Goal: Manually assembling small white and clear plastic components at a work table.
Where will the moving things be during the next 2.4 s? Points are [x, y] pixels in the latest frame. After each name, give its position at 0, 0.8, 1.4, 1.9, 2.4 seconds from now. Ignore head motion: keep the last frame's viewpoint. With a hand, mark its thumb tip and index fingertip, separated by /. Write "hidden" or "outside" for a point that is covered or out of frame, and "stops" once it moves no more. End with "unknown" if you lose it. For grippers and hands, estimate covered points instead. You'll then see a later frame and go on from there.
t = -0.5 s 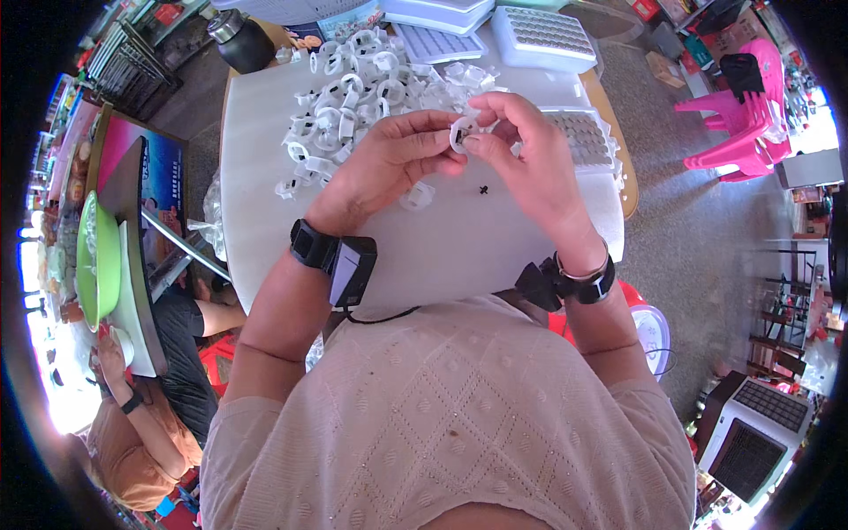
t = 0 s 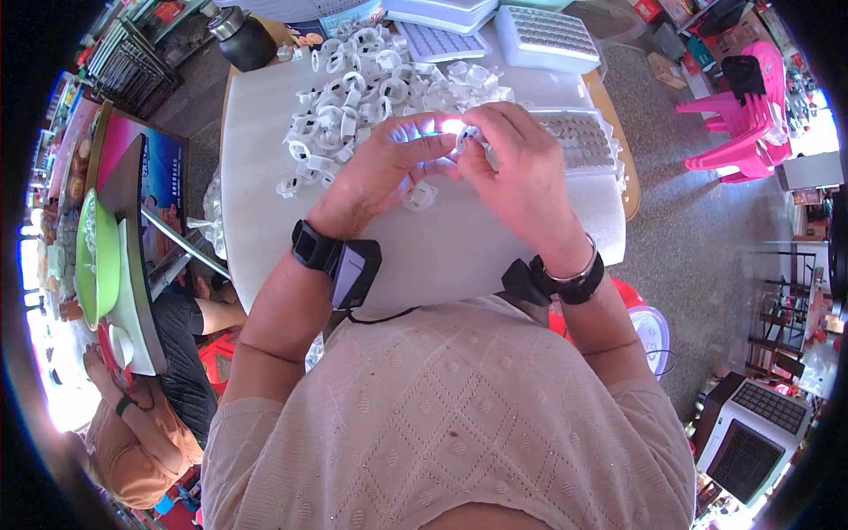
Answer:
white plastic ring housing with LED module: [465, 136] [460, 134] [471, 125] [437, 93] [438, 97]
left hand: [451, 131]/[466, 126] [447, 127]/[464, 124] [454, 125]/[471, 109] [416, 100]/[432, 95] [422, 106]/[437, 96]
right hand: [474, 147]/[473, 122] [474, 143]/[471, 134] [489, 129]/[488, 123] [490, 151]/[487, 142] [494, 158]/[498, 164]

